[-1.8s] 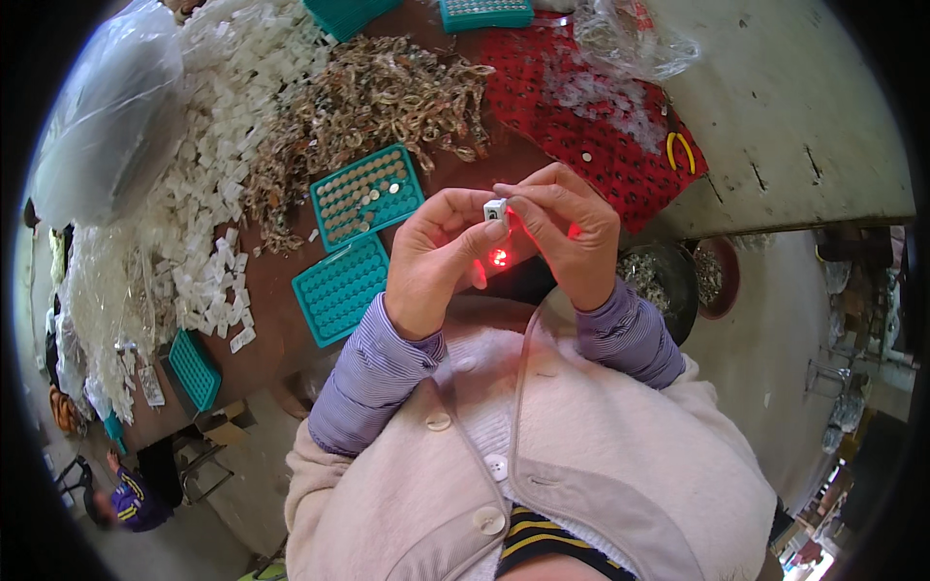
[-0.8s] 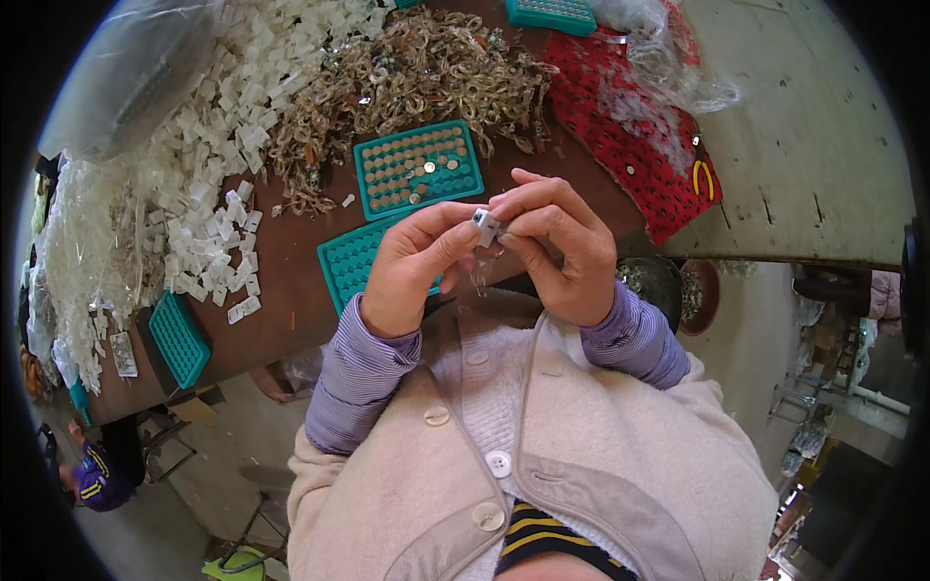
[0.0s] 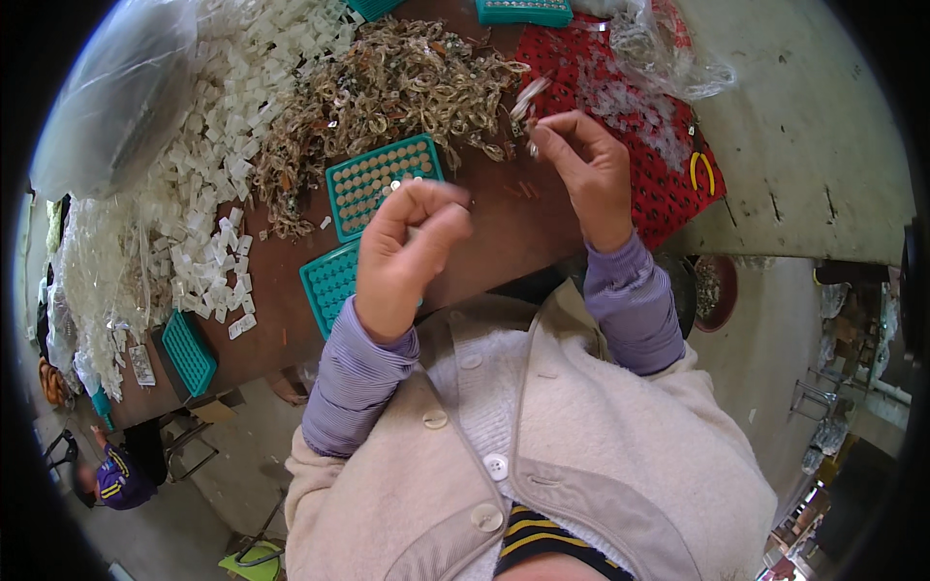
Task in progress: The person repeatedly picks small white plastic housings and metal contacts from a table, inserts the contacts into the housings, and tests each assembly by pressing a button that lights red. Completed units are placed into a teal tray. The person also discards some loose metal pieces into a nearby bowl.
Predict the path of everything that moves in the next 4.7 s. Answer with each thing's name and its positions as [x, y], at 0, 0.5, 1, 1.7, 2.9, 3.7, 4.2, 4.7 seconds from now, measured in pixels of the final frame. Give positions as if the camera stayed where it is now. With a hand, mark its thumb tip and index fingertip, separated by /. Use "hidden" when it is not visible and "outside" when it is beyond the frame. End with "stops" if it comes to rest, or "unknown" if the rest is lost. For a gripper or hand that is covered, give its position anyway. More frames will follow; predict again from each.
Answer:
white battery housing with LED string: [392, 230] [364, 265] [382, 281] hidden hidden hidden [369, 313] [361, 309]
coiled LED string with metal contacts: [525, 107] [436, 231] [429, 252] [392, 274] [402, 318] [456, 277] [447, 269] [454, 272]
white hinged plastic housing: hidden hidden hidden hidden [362, 262] [384, 256] [384, 277] [378, 269]
left hand: [449, 210]/[452, 201] [399, 248]/[393, 223] [428, 263]/[411, 248] [237, 227]/[220, 230] [378, 286]/[349, 276] [401, 266]/[383, 242] [399, 281]/[378, 259] [397, 281]/[384, 258]
right hand: [533, 133]/[530, 134] [431, 252]/[431, 214] [450, 259]/[456, 254] [400, 262]/[400, 260] [402, 291]/[403, 291] [434, 272]/[437, 264] [422, 277]/[426, 269] [425, 273]/[434, 269]

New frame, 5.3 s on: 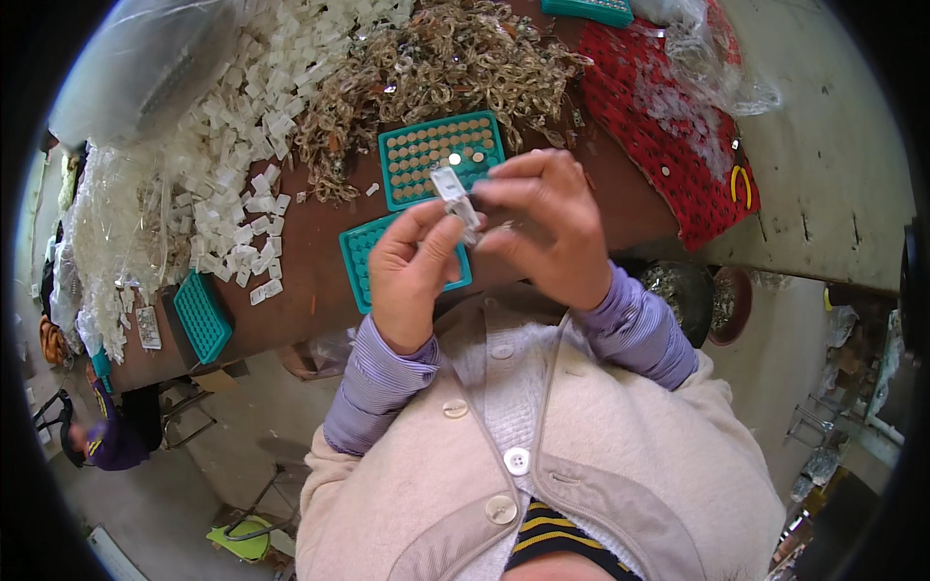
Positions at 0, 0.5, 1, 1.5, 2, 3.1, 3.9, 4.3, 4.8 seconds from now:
coiled LED string with metal contacts: [478, 228] [463, 214] [481, 228] [481, 243] [450, 241] [498, 265] [534, 243] [568, 198] [615, 242]
white hinged plastic housing: [455, 196] [420, 180] [460, 179] [459, 194] [422, 186] [479, 214] [519, 214] [538, 181] [587, 219]
left hand: [449, 221]/[457, 202] [407, 203]/[420, 181] [457, 217]/[458, 190] [459, 227]/[459, 203] [423, 214]/[426, 199] [484, 244]/[477, 212] [520, 228]/[516, 217] [533, 182]/[538, 178] [583, 224]/[585, 204]
right hand: [488, 234]/[492, 198] [485, 157]/[478, 150] [486, 206]/[495, 199] [477, 217]/[466, 201] [459, 189]/[455, 179] [496, 232]/[487, 212] [540, 238]/[563, 227] [658, 146]/[667, 139] [692, 138]/[696, 138]

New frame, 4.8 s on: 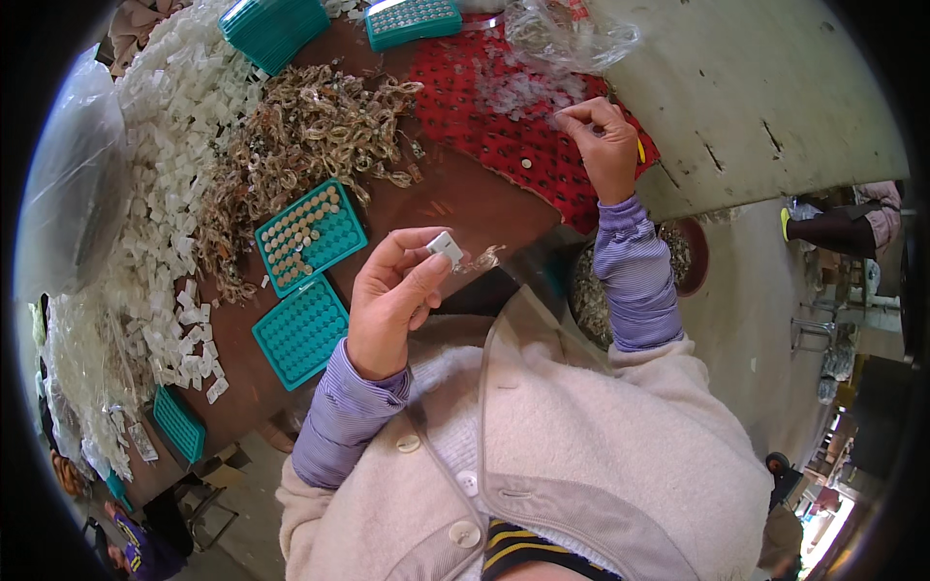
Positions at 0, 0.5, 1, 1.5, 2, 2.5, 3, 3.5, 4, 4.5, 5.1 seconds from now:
coiled LED string with metal contacts: [481, 260] [462, 262] [437, 291] [403, 307] [342, 304] hidden hidden hidden hidden hidden hidden
white hinged plastic housing: [445, 248] [433, 238] [402, 271] [384, 270] [328, 276] [310, 298] [294, 319] [265, 328] [209, 339] [289, 345] [284, 350]
coiled LED string with metal contacts: hidden hidden hidden hidden hidden [373, 214] [349, 278] [344, 282] [307, 338] [322, 303] [334, 336]
white hinged plastic housing: hidden hidden hidden hidden hidden hidden hidden hidden [213, 286] [313, 290] [313, 318]
left hand: [439, 257]/[442, 233] [436, 253]/[432, 222] [399, 282]/[401, 250] [375, 280]/[388, 257] [302, 266]/[341, 265] [388, 257]/[390, 235] [329, 297]/[319, 282] [288, 301]/[273, 281] [223, 310]/[208, 308] [305, 318]/[315, 299] [332, 343]/[307, 329]
right hand: [557, 115]/[561, 113] [546, 119]/[547, 120] [422, 266]/[429, 254] [411, 268]/[412, 269] [400, 205]/[409, 182] [407, 249]/[411, 231] [369, 269]/[366, 268] [359, 274]/[355, 272] [322, 328]/[318, 324] [340, 300]/[338, 300] [343, 344]/[351, 340]

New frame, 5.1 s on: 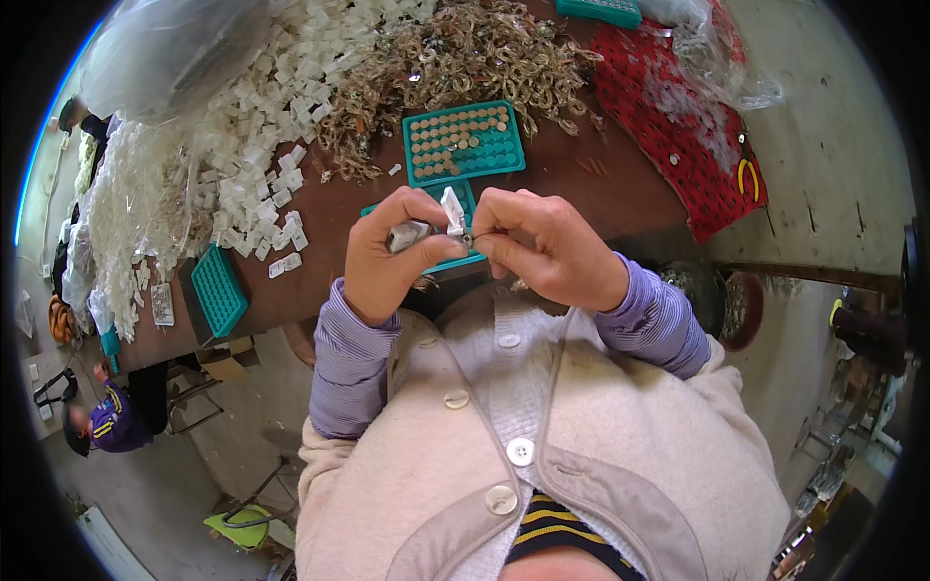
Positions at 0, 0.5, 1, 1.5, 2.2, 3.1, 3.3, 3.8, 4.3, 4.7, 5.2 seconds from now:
white hinged plastic housing: [407, 235] [450, 250] [418, 239] [371, 234] [374, 231] hidden hidden hidden [413, 207] [443, 215] [431, 223]
coiled LED string with metal contacts: [471, 238] [505, 227] [473, 223] [445, 214] [447, 223] hidden hidden [467, 223] [475, 203] [505, 224] [496, 233]
white hinged plastic housing: [453, 214] [487, 210] [455, 196] [399, 184] [404, 177] [405, 148] [411, 152] [429, 163] [443, 163] [490, 168] [478, 180]
left hand: [463, 246]/[443, 222] [501, 245]/[485, 228] [461, 220]/[462, 214] [391, 200]/[408, 182] [397, 194]/[405, 180] [396, 184]/[402, 161] [418, 181]/[422, 167] [420, 187]/[434, 176] [449, 185]/[446, 171] [493, 204]/[488, 182] [466, 203]/[476, 190]
right hand: [481, 248]/[490, 247] [523, 244]/[529, 238] [486, 222]/[495, 219] [467, 167]/[463, 155] [464, 165]/[459, 158] [425, 196]/[434, 179] [449, 197]/[462, 185] [531, 124]/[524, 113] [475, 150]/[469, 140] [499, 181]/[506, 170] [517, 171]/[513, 143]

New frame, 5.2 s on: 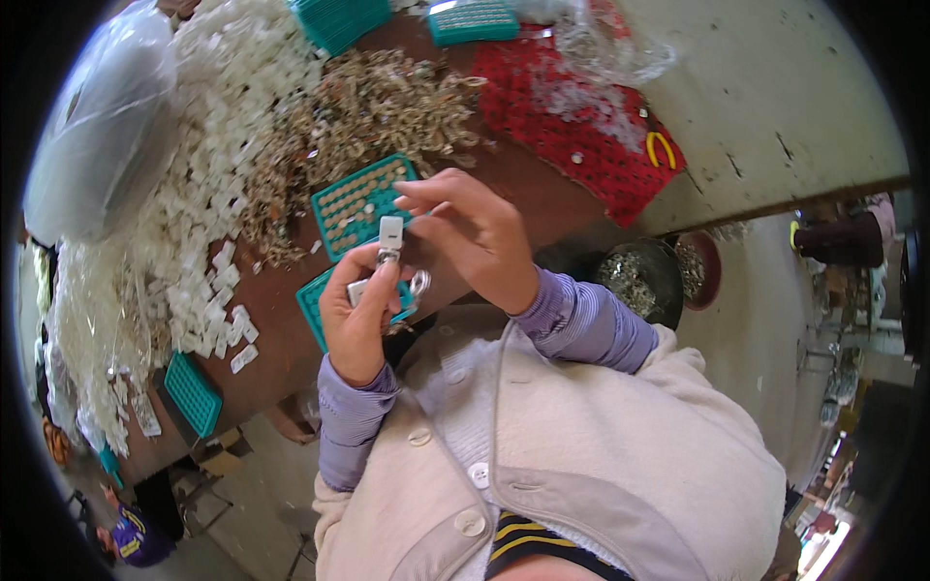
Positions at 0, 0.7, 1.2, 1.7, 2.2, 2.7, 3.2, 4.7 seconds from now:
white hinged plastic housing: [357, 292] [422, 251] [439, 222] [492, 232] [455, 252] [461, 257] [401, 245] hidden
coiled LED string with metal contacts: [418, 285] [503, 238] [510, 219] [512, 216] [503, 250] [504, 292] [438, 274] hidden
white hinged plastic housing: [389, 240] [467, 218] [477, 196] [537, 208] [472, 218] [512, 237] [420, 226] hidden
left hand: [383, 265]/[391, 249] [459, 223]/[462, 219] [468, 197]/[473, 187] [529, 224]/[524, 195] [453, 211]/[478, 204] [509, 248]/[509, 240] [377, 200]/[423, 205] [324, 267]/[302, 246]
right hand: [419, 224]/[407, 199] [481, 232]/[494, 221] [583, 158]/[582, 147] [549, 203]/[552, 199] [536, 202]/[537, 207] [525, 244]/[531, 238] [569, 131]/[576, 124] [428, 224]/[427, 223]

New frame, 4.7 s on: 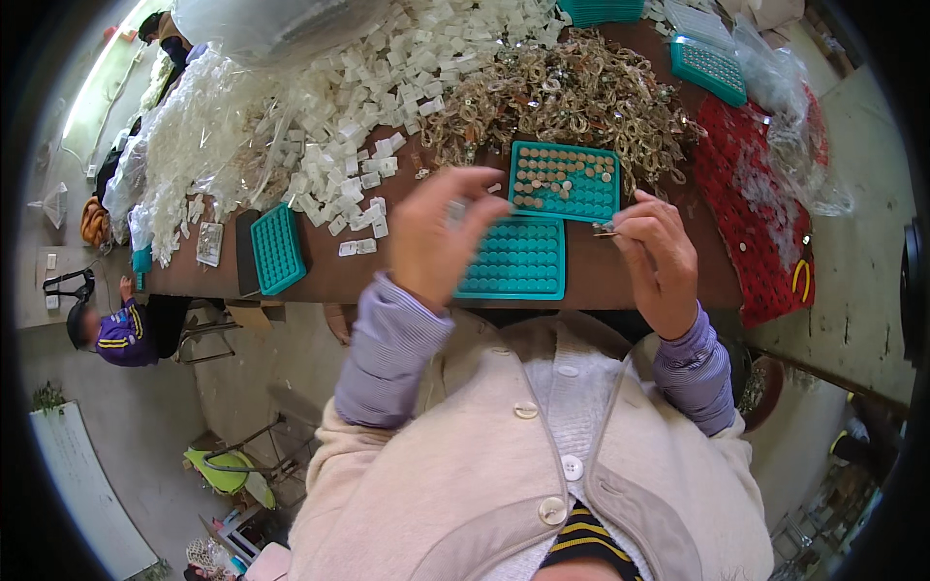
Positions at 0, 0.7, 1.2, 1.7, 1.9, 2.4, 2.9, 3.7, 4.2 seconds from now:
coiled LED string with metal contacts: [606, 228] [577, 218] [555, 212] [583, 225] [595, 231] [622, 246] [641, 264] [658, 274] [622, 262]
white hinged plastic housing: hidden [474, 166] [521, 159] [536, 191] [548, 204] [595, 213] [651, 197] [663, 216] [597, 195]
left hand: [500, 212]/[489, 181] [487, 184]/[472, 183] [515, 193]/[520, 158] [540, 208]/[530, 189] [544, 227]/[531, 207] [604, 238]/[602, 212] [640, 183]/[653, 188] [645, 212]/[668, 216] [574, 193]/[606, 183]
right hand: [619, 233]/[621, 232] [527, 278]/[522, 275] [605, 254]/[616, 254] [598, 249]/[609, 259] [584, 271]/[593, 270] [634, 276]/[651, 267] unknown

